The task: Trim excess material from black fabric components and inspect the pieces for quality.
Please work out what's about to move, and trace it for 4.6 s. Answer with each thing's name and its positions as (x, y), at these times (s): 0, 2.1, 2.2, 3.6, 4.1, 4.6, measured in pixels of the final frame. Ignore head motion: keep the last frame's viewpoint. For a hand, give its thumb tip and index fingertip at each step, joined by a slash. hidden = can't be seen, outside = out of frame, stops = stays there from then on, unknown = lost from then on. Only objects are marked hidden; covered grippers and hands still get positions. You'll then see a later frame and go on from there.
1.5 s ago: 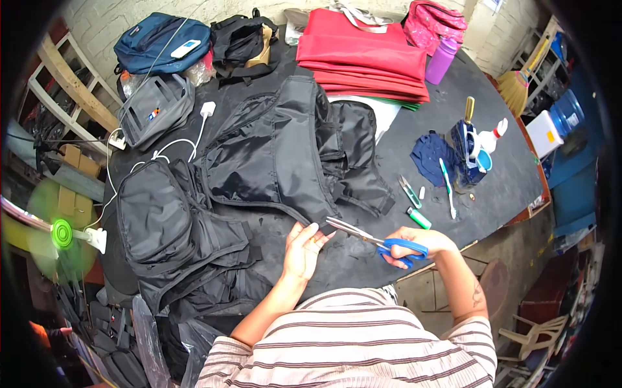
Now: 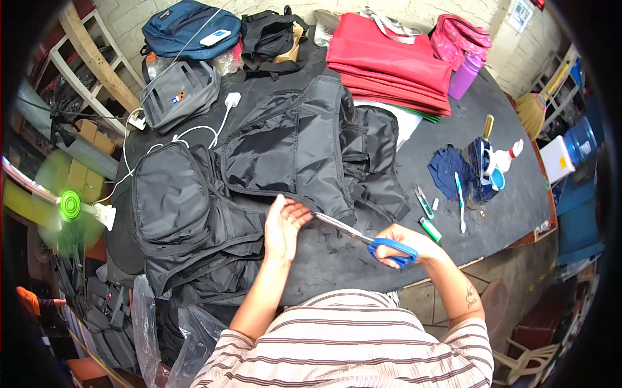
blue-handled scissors: (370, 242) (387, 228) (389, 226) (406, 231) (409, 218) (406, 227)
black fabric panel: (290, 152) (187, 206) stops
black fabric panel: hidden (290, 136) (290, 136) (287, 113) (339, 141) (337, 141)
left hand: (282, 198)/(296, 198) (129, 214)/(103, 187) (156, 209)/(128, 178) (290, 119)/(289, 116) (370, 180)/(389, 183) (387, 181)/(381, 168)
right hand: (372, 257)/(385, 261) (404, 238)/(390, 251) (405, 236)/(390, 250) (413, 245)/(401, 253) (407, 232)/(397, 237) (396, 250)/(398, 242)

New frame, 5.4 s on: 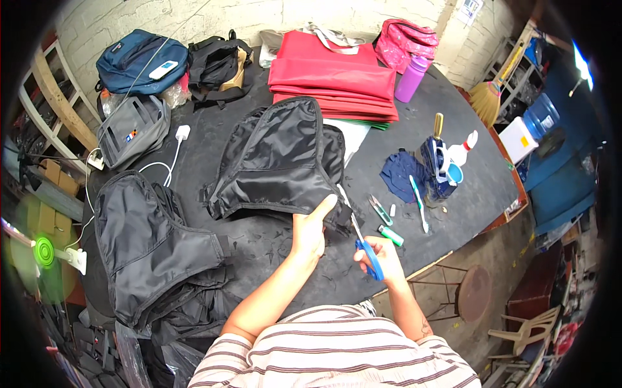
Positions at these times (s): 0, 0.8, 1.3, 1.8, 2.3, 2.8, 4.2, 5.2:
blue-handled scissors: (362, 239) (394, 243) (379, 230) (380, 230) (392, 266) (359, 242) (342, 230) (353, 223)
black fabric panel: (279, 167) (280, 169) (280, 171) (278, 171) (283, 168) (288, 129) (287, 146) (282, 150)
left hand: (333, 200)/(323, 184) (328, 236)/(334, 235) (330, 234)/(334, 234) (331, 242)/(335, 247) (239, 162)/(226, 173) (288, 144)/(285, 163) (329, 192)/(333, 195) (308, 201)/(312, 206)
right hand: (352, 256)/(358, 257) (407, 267)/(411, 255) (391, 249)/(403, 243) (390, 249)/(405, 243) (400, 281)/(408, 275) (370, 264)/(351, 265) (336, 237)/(331, 246) (358, 237)/(364, 242)

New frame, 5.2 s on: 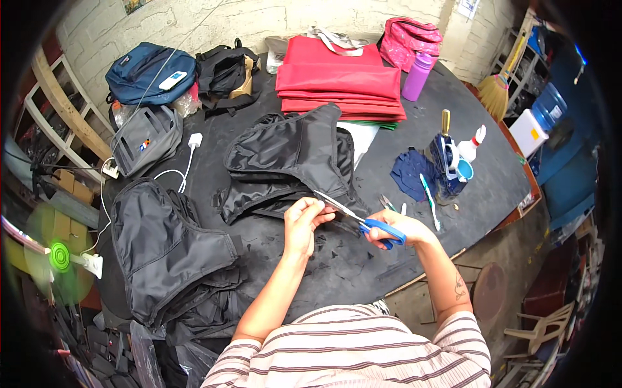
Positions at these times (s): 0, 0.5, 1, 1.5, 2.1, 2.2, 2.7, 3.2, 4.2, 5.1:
blue-handled scissors: (363, 221) (358, 220) (369, 215) (400, 224) (383, 224) (383, 224) (384, 227) (385, 229) (362, 243) (357, 242)
black fabric panel: (292, 153) (289, 154) (291, 150) (227, 149) (148, 253) stops
black fabric panel: (255, 197) (255, 197) (255, 197) (255, 197) (255, 197) (255, 197) (266, 163) (271, 169) (288, 172) (287, 171)
left hand: (319, 202)/(323, 206) (317, 201)/(320, 206) (279, 171)/(291, 189) (172, 188)/(166, 195) (117, 242)/(106, 232) (218, 234)/(221, 218) (272, 175)/(291, 173) (291, 180)/(288, 174) (333, 200)/(332, 195) (333, 201)/(331, 195)
right hand: (367, 235)/(374, 240) (356, 237)/(371, 239) (374, 230)/(378, 239) (412, 231)/(400, 245) (386, 233)/(381, 245) unknown

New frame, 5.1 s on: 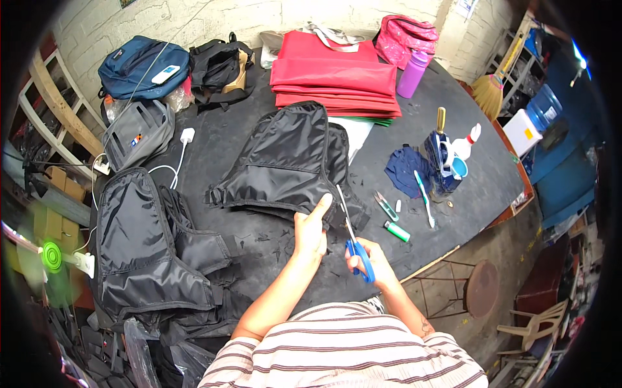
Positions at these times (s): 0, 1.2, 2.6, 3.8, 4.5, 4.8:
blue-handled scissors: (353, 240) (382, 242) (365, 235) (399, 252) (398, 251) (393, 248)
black fabric panel: (282, 167) (281, 167) (279, 170) (289, 170) (299, 172) (300, 148)
left hand: (328, 198)/(326, 192) (313, 227)/(323, 229) (318, 235)/(323, 236) (291, 184)/(293, 161) (269, 184)/(250, 183) (278, 156)/(281, 161)
right hand: (344, 261)/(349, 257) (395, 258)/(393, 262) (369, 254)/(390, 248) (408, 267)/(411, 267) (407, 263)/(402, 271) (401, 258)/(394, 267)

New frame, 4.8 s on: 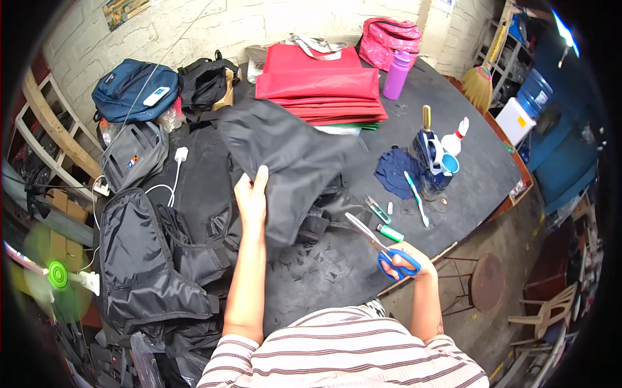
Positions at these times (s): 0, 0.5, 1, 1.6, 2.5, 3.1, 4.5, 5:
blue-handled scissors: (385, 250) (359, 239) (353, 235) (352, 234) (363, 235) (348, 229) (373, 227) (361, 229)
black fabric panel: (287, 160) (283, 168) (281, 169) (281, 168) (277, 170) (270, 172) (116, 239) (126, 258)
left hand: (265, 169)/(269, 174) (318, 199)/(327, 204) (326, 201)/(332, 206) (326, 201)/(332, 207) (314, 221)/(318, 225) (310, 225)/(315, 225) (80, 269)/(66, 251) (174, 250)/(158, 228)
right hand: (393, 260)/(388, 269) (357, 247)/(352, 257) (351, 244)/(350, 253) (345, 241)/(346, 253) (367, 245)/(380, 253) (351, 244)/(365, 244) (380, 231)/(377, 245) (361, 238)/(363, 249)

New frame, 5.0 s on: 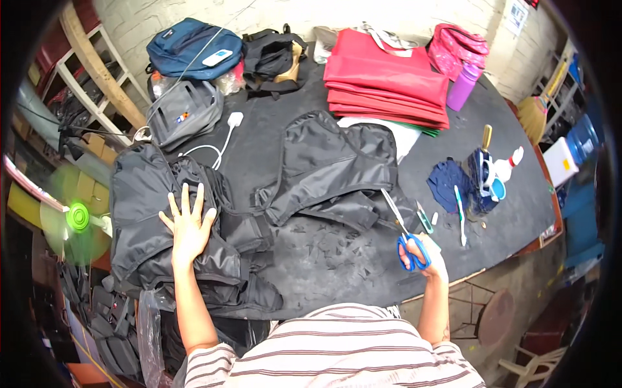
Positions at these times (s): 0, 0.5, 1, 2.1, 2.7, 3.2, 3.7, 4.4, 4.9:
blue-handled scissors: (406, 235) (419, 236) (414, 236) (398, 240) (392, 238) (393, 240) (389, 238) (419, 242) (402, 237)
black fabric panel: (160, 213) (170, 206) (181, 206) stops
black fabric panel: (319, 167) (319, 167) (319, 167) (327, 175) stops
left hand: (213, 214)/(201, 189) (171, 194)/(168, 189) (194, 202)/(178, 181) (361, 199)/(369, 203) (370, 208)/(366, 202) (371, 207)/(366, 205) (369, 210)/(365, 209) (367, 236)/(365, 240) (366, 236)/(367, 239)
right hand: (405, 243)/(403, 254) (421, 242)/(413, 253) (415, 242)/(409, 254) (399, 249)/(394, 260) (387, 258)/(388, 256) (380, 257)/(390, 258) (378, 252)/(387, 256) (428, 260)/(439, 259) (410, 252)/(425, 250)

